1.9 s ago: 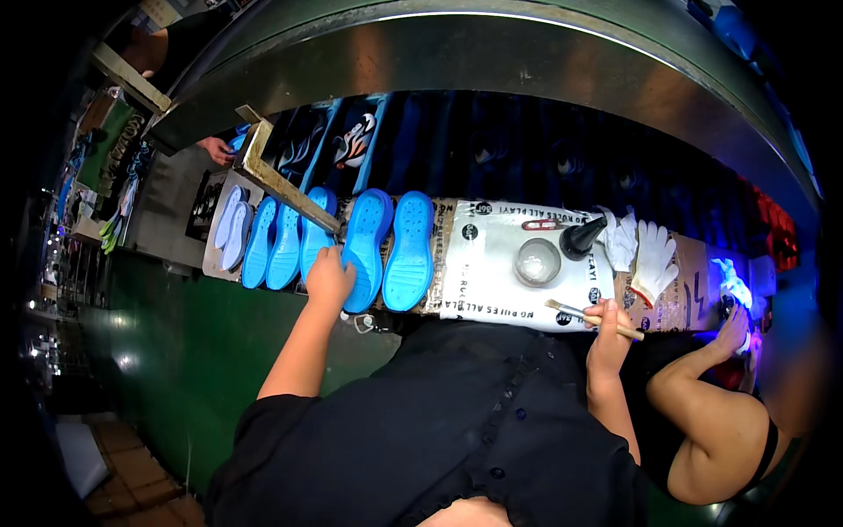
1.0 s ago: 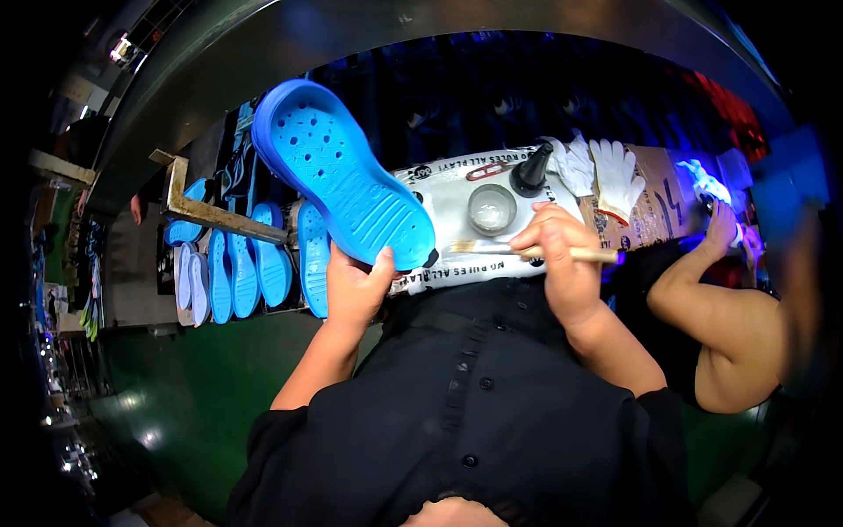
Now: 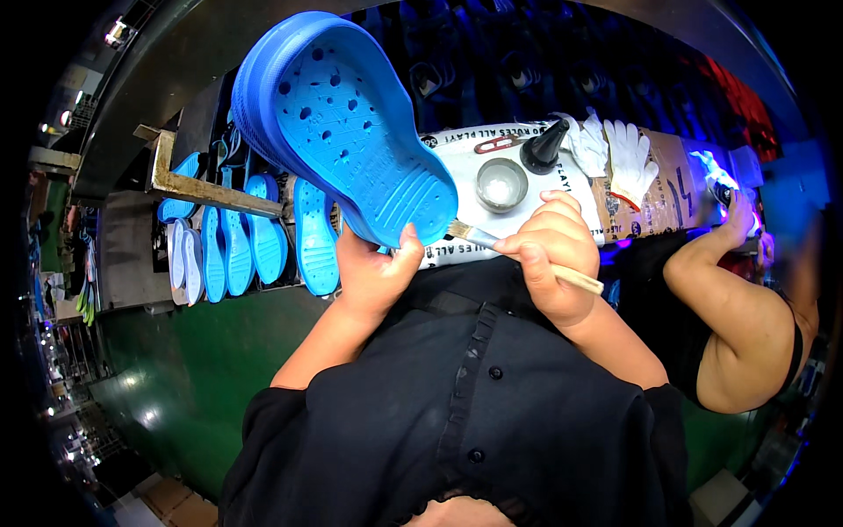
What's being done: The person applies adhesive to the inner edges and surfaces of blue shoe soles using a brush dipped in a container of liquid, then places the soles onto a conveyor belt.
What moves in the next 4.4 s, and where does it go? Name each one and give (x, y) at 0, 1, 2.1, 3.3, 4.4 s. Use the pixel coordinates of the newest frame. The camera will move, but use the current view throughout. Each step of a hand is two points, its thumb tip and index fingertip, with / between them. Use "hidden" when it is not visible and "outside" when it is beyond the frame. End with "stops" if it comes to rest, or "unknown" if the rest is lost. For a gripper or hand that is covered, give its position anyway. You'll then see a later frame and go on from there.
wooden-handled brush: (524, 257) (544, 249) (640, 269) (535, 190) (571, 201)
blue shoe sole: hidden hidden hidden (374, 211) (362, 128)
right hand: (517, 246)/(513, 252) (556, 226)/(535, 244) (657, 252)/(631, 258) (524, 180)/(526, 189) (599, 177)/(566, 188)

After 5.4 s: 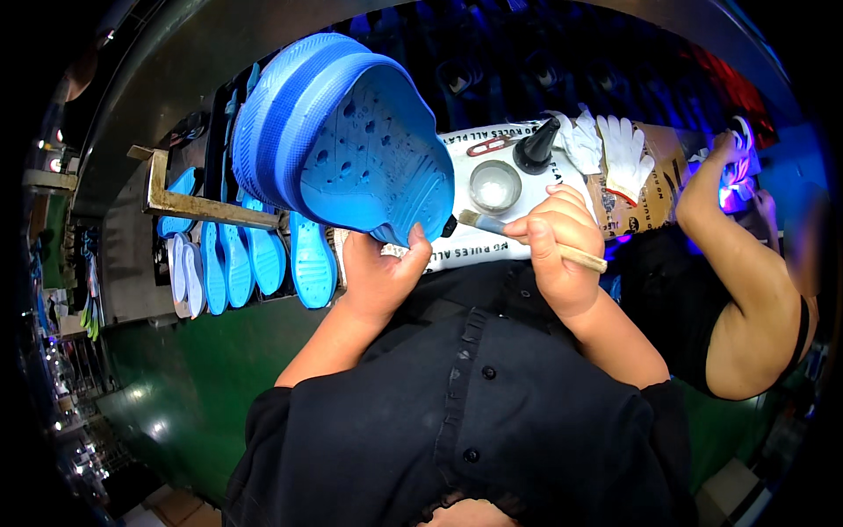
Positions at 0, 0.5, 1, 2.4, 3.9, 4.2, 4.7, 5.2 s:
wooden-handled brush: (532, 240) (524, 246) (535, 248) (629, 248) (559, 229) (537, 260) (526, 269) (531, 270)
blue shoe sole: (353, 142) (348, 165) (391, 215) hidden hidden hidden hidden hidden
blue shoe sole: (311, 250) (311, 250) (311, 250) hidden (331, 171) (369, 150) (391, 155) (436, 182)
right hand: (527, 221)/(523, 235) (511, 239)/(512, 243) (517, 230)/(516, 237) (644, 230)/(621, 240) (579, 195)/(548, 217) (536, 240)/(526, 256) (510, 259)/(515, 265) (510, 257)/(516, 263)

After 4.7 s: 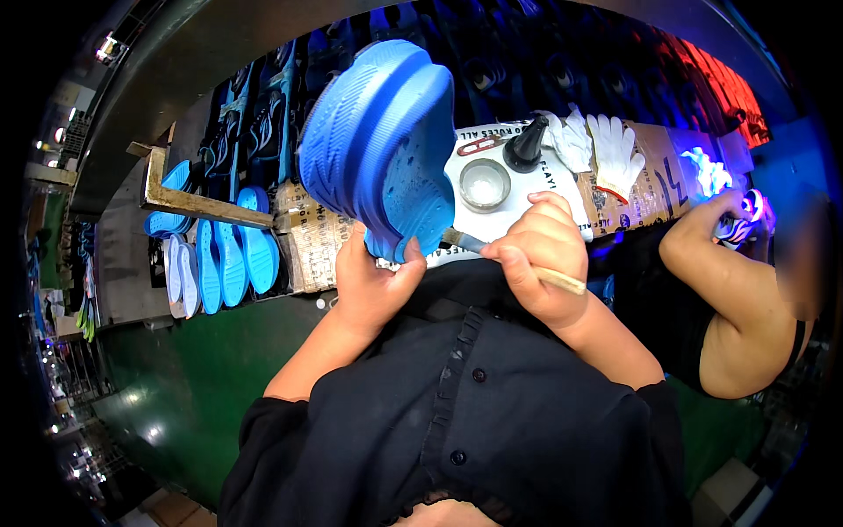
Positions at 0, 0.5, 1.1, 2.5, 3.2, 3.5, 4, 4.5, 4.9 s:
wooden-handled brush: (514, 261) (519, 262) (530, 269) (615, 256) (598, 243) (576, 227) (564, 229) (558, 230) (525, 251)
blue shoe sole: (382, 152) (424, 176) (436, 188) hidden hidden hidden hidden hidden hidden
blue shoe sole: (258, 241) (258, 241) (258, 241) (258, 241) (258, 241) (247, 250) (205, 303) (328, 153) (362, 130)
left hand: (413, 245)/(393, 213) (438, 241)/(418, 203) (417, 234)/(420, 204) (735, 53)/(722, 50) (279, 301)/(290, 307) (249, 282)/(264, 282) (259, 308)/(250, 295) (381, 219)/(370, 196) (411, 222)/(397, 195)
right hand: (497, 250)/(503, 258) (497, 249)/(505, 256) (497, 244)/(502, 252) (627, 234)/(608, 248) (618, 222)/(593, 235) (595, 199)/(570, 218) (577, 201)/(554, 220) (584, 201)/(550, 220) (528, 233)/(517, 247)

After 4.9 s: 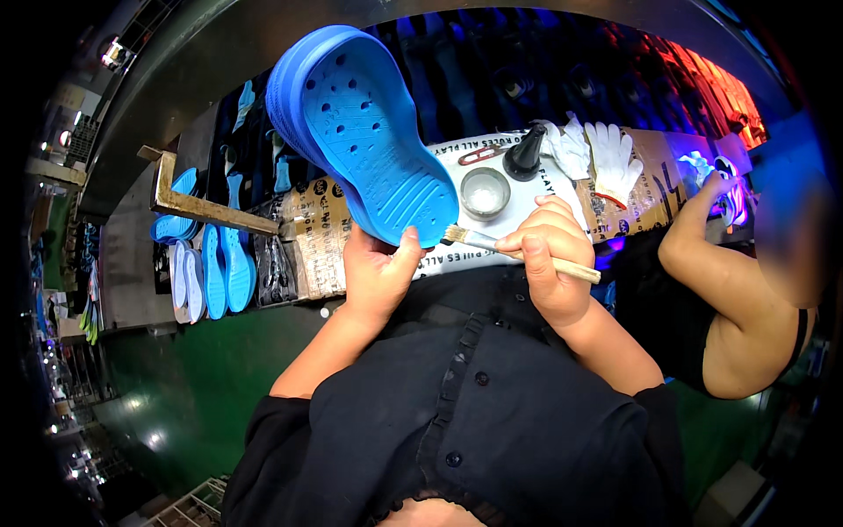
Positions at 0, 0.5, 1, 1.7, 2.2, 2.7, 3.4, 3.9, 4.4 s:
wooden-handled brush: (522, 253) (528, 250) (515, 249) (523, 252) (516, 245) (515, 250) (553, 255) (596, 251) (606, 254)
blue shoe sole: (365, 138) (364, 140) (365, 139) (369, 140) (372, 141) (393, 145) (374, 148) (649, 127) hidden
right hand: (524, 235)/(514, 250) (528, 229)/(520, 243) (509, 233)/(505, 246) (522, 229)/(513, 248) (516, 223)/(508, 240) (509, 234)/(505, 243) (567, 232)/(549, 252) (609, 229)/(587, 244) (617, 234)/(598, 247)

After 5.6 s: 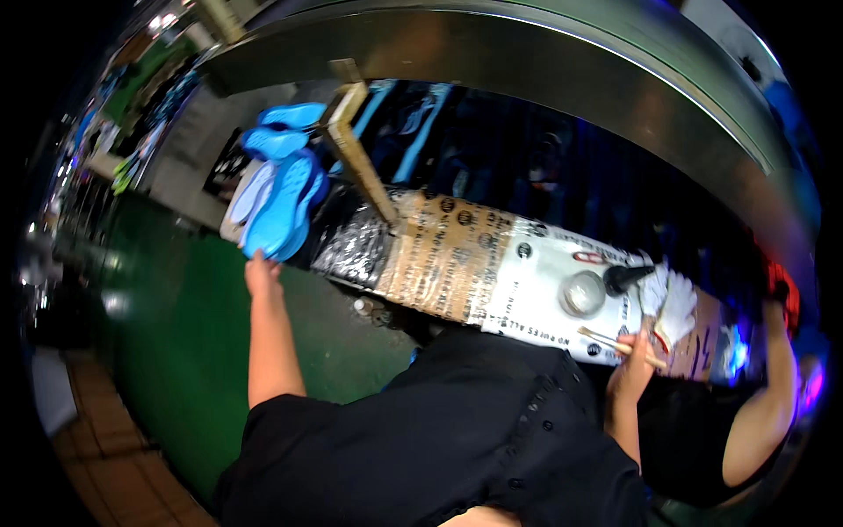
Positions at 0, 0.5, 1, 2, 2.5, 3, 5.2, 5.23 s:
wooden-handled brush: (623, 348) (630, 345) (604, 302) (635, 314) (615, 352) (614, 354) (646, 361) (644, 362)
blue shoe sole: (279, 206) (302, 225) (447, 280) (514, 250) (551, 210) (547, 211) (622, 252) (636, 264)
blue shoe sole: (300, 211) (309, 236) (445, 296) (504, 282) stops
left hand: (257, 248)/(262, 251) (274, 266)/(275, 262) (378, 324)/(384, 301) (482, 295)/(469, 265) (538, 298)/(524, 259) (535, 302)/(530, 263) (613, 350)/(614, 283) (636, 350)/(636, 283)
right hand: (644, 334)/(624, 341) (648, 330)/(624, 335) (600, 289)/(598, 296) (649, 299)/(628, 303) (625, 342)/(607, 344) (622, 341)/(605, 344) (662, 349)/(641, 353) (661, 351)/(642, 355)

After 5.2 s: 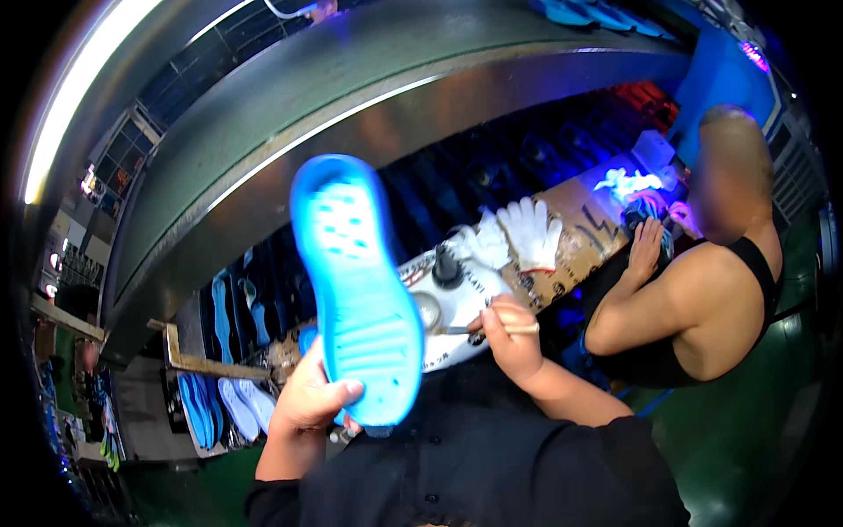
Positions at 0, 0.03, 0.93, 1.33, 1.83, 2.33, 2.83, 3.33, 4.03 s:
wooden-handled brush: (485, 329) (486, 330) (498, 319) (498, 324) (483, 323) (439, 353) (438, 359) (443, 360) (436, 358)
blue shoe sole: (358, 292) (380, 287) outside outside hidden hidden hidden hidden hidden
blue shoe sole: (311, 343) (311, 343) (326, 373) (318, 351) (325, 314) (327, 294) (333, 296) stops
left hand: (358, 386)/(361, 324) (369, 375)/(374, 309) (323, 405)/(291, 387) (318, 382)/(318, 385) (355, 364)/(342, 347) (369, 357)/(350, 337) (371, 363)/(355, 346) (374, 361)/(358, 346) (373, 357)/(353, 341)
right hand: (486, 309)/(478, 325) (491, 309)/(483, 325) (498, 301)/(487, 317) (498, 304)/(487, 319) (486, 298)/(471, 319) (434, 339)/(435, 352) (429, 346)/(435, 356) (430, 356)/(435, 360) (433, 345)/(434, 356)

